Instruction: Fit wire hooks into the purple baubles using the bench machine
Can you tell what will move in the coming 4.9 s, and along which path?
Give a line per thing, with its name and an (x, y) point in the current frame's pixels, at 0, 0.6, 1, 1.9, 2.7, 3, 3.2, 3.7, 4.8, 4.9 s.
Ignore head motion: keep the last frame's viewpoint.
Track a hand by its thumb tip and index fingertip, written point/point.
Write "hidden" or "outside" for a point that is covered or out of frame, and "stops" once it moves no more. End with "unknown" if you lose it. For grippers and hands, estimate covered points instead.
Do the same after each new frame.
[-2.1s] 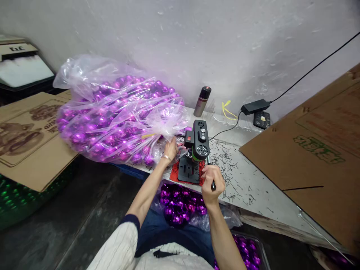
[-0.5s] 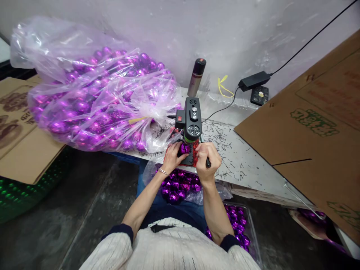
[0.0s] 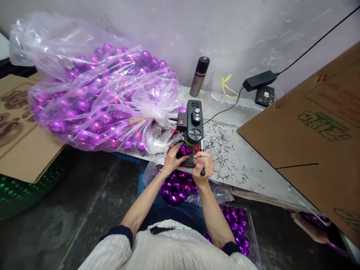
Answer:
black machine lever handle: (202, 172) (201, 171) (212, 162) (207, 168) (207, 168) (208, 168) (207, 169) (203, 172) (207, 169) (207, 169)
right hand: (199, 159)/(193, 163) (199, 162)/(193, 165) (207, 149)/(199, 158) (203, 154)/(196, 162) (202, 154)/(196, 161) (202, 154)/(196, 160) (202, 155)/(195, 161) (199, 162)/(193, 165) (204, 154)/(197, 163) (204, 154)/(197, 163)

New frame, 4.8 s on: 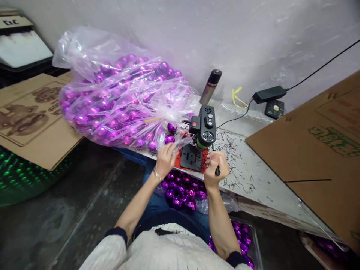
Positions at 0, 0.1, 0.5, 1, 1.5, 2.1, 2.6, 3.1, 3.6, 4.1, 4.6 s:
black machine lever handle: (217, 171) (217, 171) (216, 171) (222, 168) (220, 170) (218, 171) (212, 175) (218, 171) (226, 164) (222, 168) (220, 168)
shiny purple bauble: (170, 140) (170, 138) (173, 134) (186, 156) (192, 153) (194, 153) (195, 153) (194, 153) (193, 155) hidden hidden
left hand: (178, 156)/(177, 146) (172, 143)/(173, 136) (178, 140)/(173, 128) (189, 160)/(184, 148) (194, 161)/(191, 147) (197, 161)/(191, 148) (197, 161)/(192, 148) (196, 160)/(191, 148) (196, 161)/(190, 148) (181, 162)/(183, 156) (179, 127)/(176, 125)
right hand: (215, 157)/(207, 165) (215, 157)/(207, 165) (214, 158)/(206, 165) (217, 154)/(209, 162) (215, 155)/(208, 162) (213, 158)/(207, 164) (210, 165)/(203, 168) (216, 158)/(207, 165) (222, 148)/(213, 161) (219, 152)/(211, 162) (217, 154)/(209, 163)

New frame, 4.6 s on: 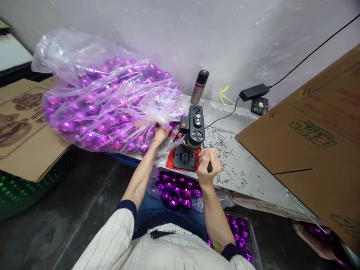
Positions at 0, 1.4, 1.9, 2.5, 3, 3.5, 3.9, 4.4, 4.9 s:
black machine lever handle: (210, 167) (209, 170) (203, 174) (214, 165) (207, 171) stops
shiny purple bauble: (166, 128) (187, 154) (187, 153) (185, 160) hidden hidden hidden hidden hidden
shiny purple bauble: hidden hidden hidden hidden hidden hidden (178, 155) (186, 154) (188, 153)
left hand: (171, 128)/(169, 127) (190, 162)/(185, 147) (189, 162)/(185, 148) (188, 169)/(185, 155) (173, 130)/(174, 130) unknown
right hand: (206, 153)/(199, 163) (205, 156)/(198, 163) (201, 164)/(195, 168) (208, 151)/(201, 161) (204, 158)/(197, 166) (203, 158)/(197, 166) (204, 156)/(198, 164) (204, 157)/(198, 164) (203, 159)/(197, 165)

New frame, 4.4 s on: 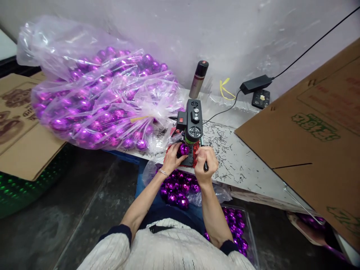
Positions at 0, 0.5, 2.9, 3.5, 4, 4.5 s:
shiny purple bauble: hidden hidden (163, 120) (178, 152) (178, 146) (184, 149)
left hand: (187, 156)/(183, 143) (187, 156)/(184, 142) (169, 121)/(165, 121) (182, 156)/(177, 146) (182, 151)/(177, 141) (188, 157)/(182, 143)

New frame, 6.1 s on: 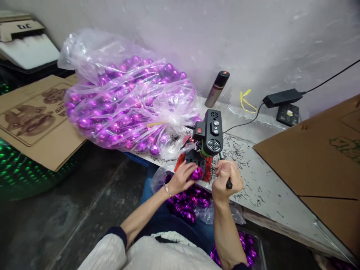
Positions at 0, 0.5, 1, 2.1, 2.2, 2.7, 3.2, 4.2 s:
black machine lever handle: (229, 184) (221, 186) (220, 185) (230, 181) (230, 181) (228, 183) (216, 186) (231, 179)
shiny purple bauble: hidden hidden (169, 136) (186, 155) (190, 157) (196, 160) stops
left hand: (196, 181)/(198, 167) (173, 141)/(177, 136) (174, 140)/(170, 130) (187, 155)/(183, 149) (192, 160)/(186, 151) (200, 167)/(195, 154) stops
right hand: (224, 166)/(214, 175) (218, 170)/(209, 177) (217, 170)/(209, 175) (224, 162)/(215, 173) (224, 163)/(216, 173) (223, 165)/(214, 172) (214, 173)/(207, 177) (224, 164)/(215, 172)

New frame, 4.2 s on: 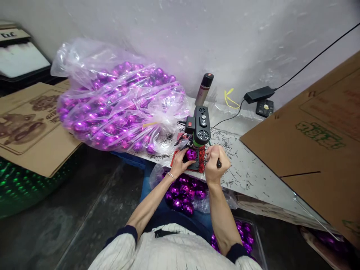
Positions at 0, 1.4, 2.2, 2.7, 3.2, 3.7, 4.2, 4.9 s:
black machine lever handle: (219, 163) (212, 168) (215, 166) (215, 167) (214, 168) (209, 173) (205, 173) (213, 169)
shiny purple bauble: hidden (162, 129) (188, 152) (190, 153) (191, 154) (192, 154) (191, 153) hidden
left hand: (193, 161)/(189, 149) (165, 130)/(161, 125) (193, 159)/(187, 147) (193, 160)/(188, 147) (195, 160)/(190, 148) (195, 161)/(190, 148) (195, 160)/(191, 149) (180, 163)/(180, 152)
right hand: (213, 150)/(206, 159) (209, 155)/(203, 163) (210, 152)/(204, 159) (210, 153)/(204, 160) (210, 154)/(204, 160) (206, 163)/(200, 166) (204, 165)/(199, 168) (210, 155)/(203, 163)

